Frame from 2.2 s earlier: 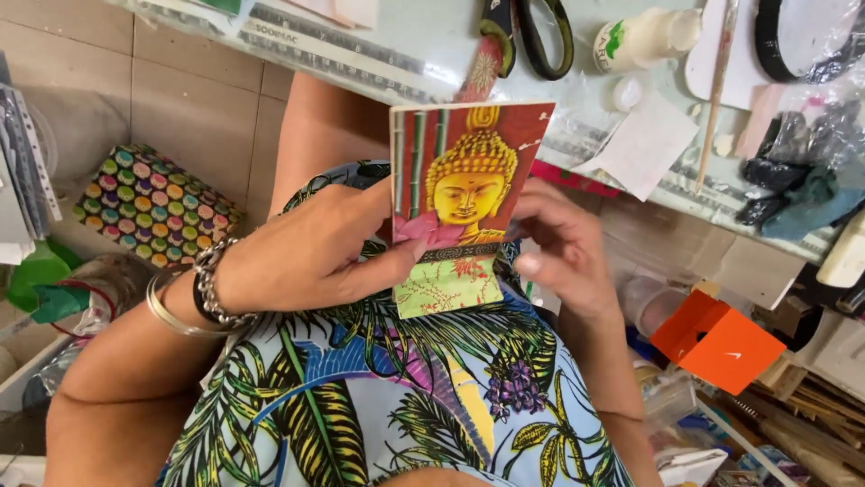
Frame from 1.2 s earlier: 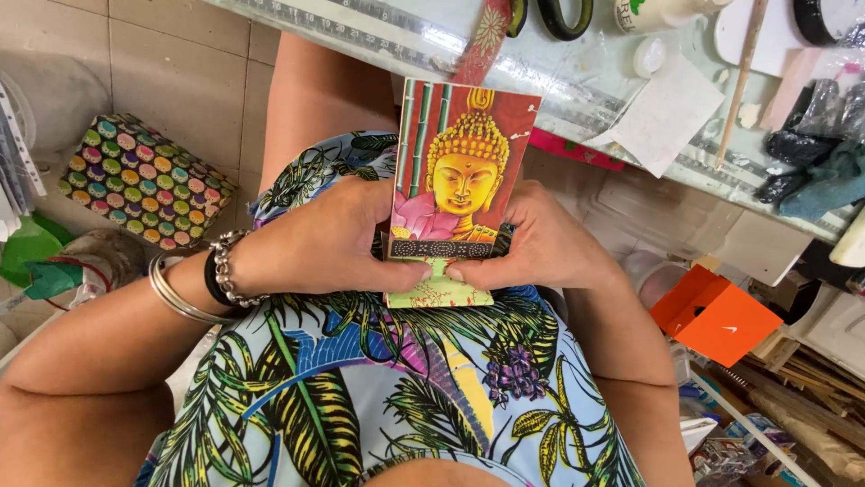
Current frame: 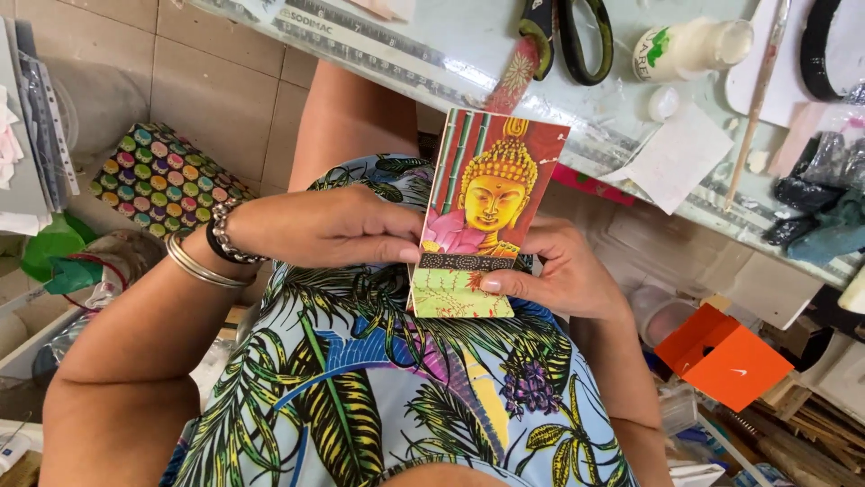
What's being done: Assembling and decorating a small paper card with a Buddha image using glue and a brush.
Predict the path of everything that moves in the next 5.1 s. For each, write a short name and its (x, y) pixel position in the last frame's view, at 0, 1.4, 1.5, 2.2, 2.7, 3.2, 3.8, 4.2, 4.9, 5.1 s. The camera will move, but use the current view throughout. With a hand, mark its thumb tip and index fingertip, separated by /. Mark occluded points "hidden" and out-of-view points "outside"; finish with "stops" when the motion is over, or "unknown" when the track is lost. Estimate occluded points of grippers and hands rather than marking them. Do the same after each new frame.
wooden paintbrush: (758, 97) (758, 97) (758, 97) (758, 97) (767, 87) (792, 251) (626, 281) (626, 282) (607, 369) (609, 373)
left hand: (415, 253)/(419, 262) (446, 244)/(450, 232) (449, 240)/(452, 234) (456, 266)/(474, 231) (457, 268)/(468, 228) (448, 277)/(455, 234) (448, 279)/(463, 233) (447, 280)/(466, 234) (446, 281)/(461, 240) (445, 280)/(459, 241)
right hand: (490, 287)/(481, 265) (488, 289)/(485, 265) (490, 289)/(488, 266) (582, 202)/(578, 178) (745, 104)/(772, 79) (826, 214)/outside (612, 279)/(603, 271) (606, 276)/(600, 271) (570, 346)/(567, 339) (572, 355)/(574, 345)

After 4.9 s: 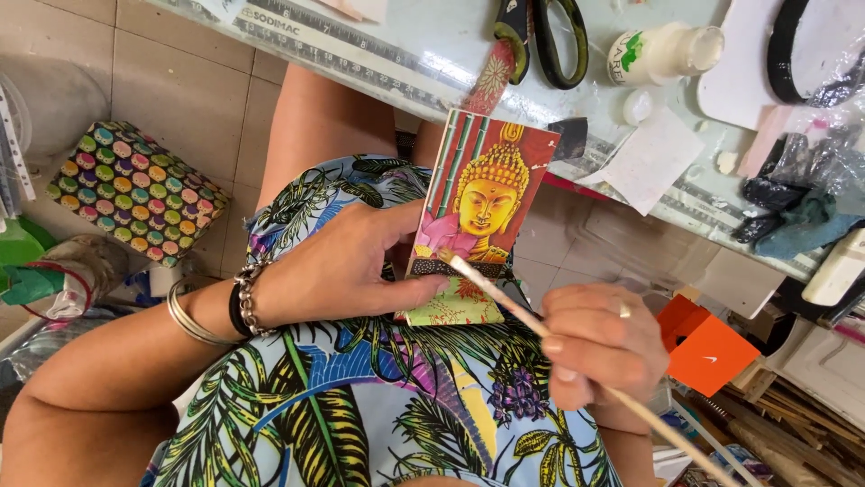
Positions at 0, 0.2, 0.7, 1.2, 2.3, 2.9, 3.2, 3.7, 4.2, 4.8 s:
Buddha picture card stand: (477, 218) (476, 218) (478, 219) (477, 222) (475, 222) (481, 224) (480, 237) (483, 224) (482, 221) (476, 222)
wooden paintbrush: (592, 373) (594, 377) (623, 353) (646, 362) (726, 355) (684, 211) (645, 247) (662, 165) (643, 175) (632, 178)
left hand: (432, 289)/(446, 246) (431, 288)/(444, 247) (430, 290)/(443, 247) (430, 292)/(452, 243) (422, 273)/(440, 255) (405, 266)/(455, 248) (404, 281)/(448, 267) (396, 277)/(448, 259) (392, 258)/(401, 244) (393, 263)/(386, 253)
right hand: (557, 352)/(553, 345) (559, 361)/(561, 351) (571, 328)/(571, 319) (577, 330)/(577, 317) (695, 330)/(697, 323) (519, 271)/(603, 242) (539, 195)/(640, 182) (526, 215)/(601, 189) (531, 221)/(591, 209) (525, 221)/(586, 211)

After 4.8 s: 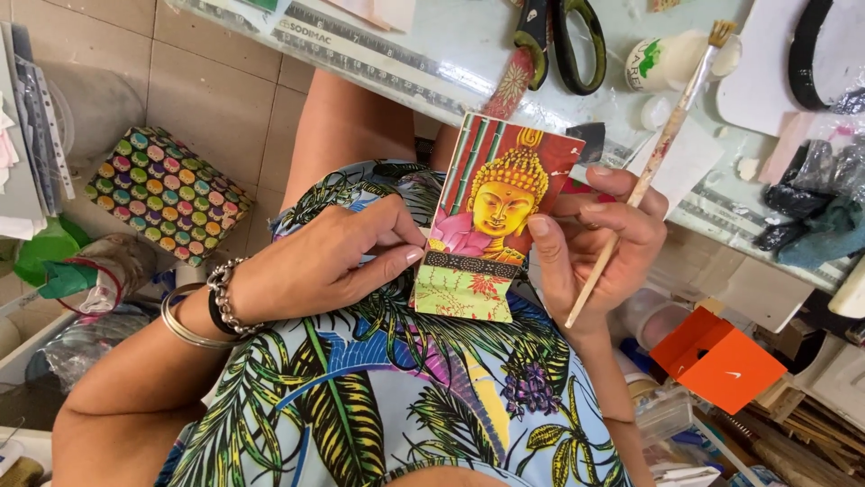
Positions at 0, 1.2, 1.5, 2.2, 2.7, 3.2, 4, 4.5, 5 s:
Buddha picture card stand: (491, 216) (503, 211) (543, 168) (444, 59) (523, 11) outside outside outside outside
wooden paintbrush: (647, 173) (662, 173) (726, 154) (847, 155) hidden hidden hidden hidden hidden
left hand: (409, 256)/(403, 247) (418, 244)/(423, 243) (396, 249)/(419, 193) (412, 145)/(415, 163) (444, 58)/(461, 83) (464, 61)/(474, 84) (435, 71)/(453, 93) (454, 72)/(468, 77) (463, 78)/(471, 69)
right hand: (539, 216)/(601, 205) (556, 210)/(615, 206) (601, 183)/(684, 171) (864, 191)/(849, 144) outside outside (525, 158)/(546, 123) (518, 145)/(534, 112) (509, 138)/(542, 125)

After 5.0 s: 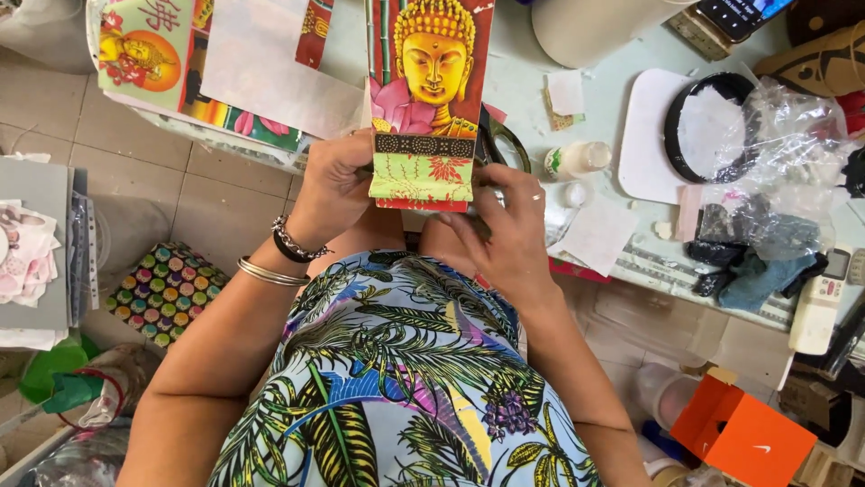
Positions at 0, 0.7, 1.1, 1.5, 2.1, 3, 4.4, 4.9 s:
Buddha picture card stand: (427, 97) (469, 137) (452, 143) (439, 133) (441, 135) (441, 137) (457, 138) (457, 138)
small white glue bottle with green label: (576, 160) (576, 160) (576, 160) (576, 160) (576, 160) (580, 154) (441, 289) (435, 323)
small white bottle cap: (574, 195) (574, 195) (574, 195) (574, 195) (584, 188) (600, 148) (473, 294) (476, 286)
left hand: (409, 170)/(413, 163) (401, 168)/(415, 182) (385, 154)/(420, 156) (363, 141)/(405, 137) (367, 135)/(394, 121) (387, 152)/(390, 160) (429, 307)/(443, 261) (436, 330)/(441, 336)
right hand: (446, 206)/(468, 195) (497, 166)/(494, 167) (493, 168)/(492, 162) (492, 183)/(499, 170) (559, 182)/(603, 168) (590, 160)/(607, 160) (441, 326)/(465, 294) (459, 341)/(462, 318)

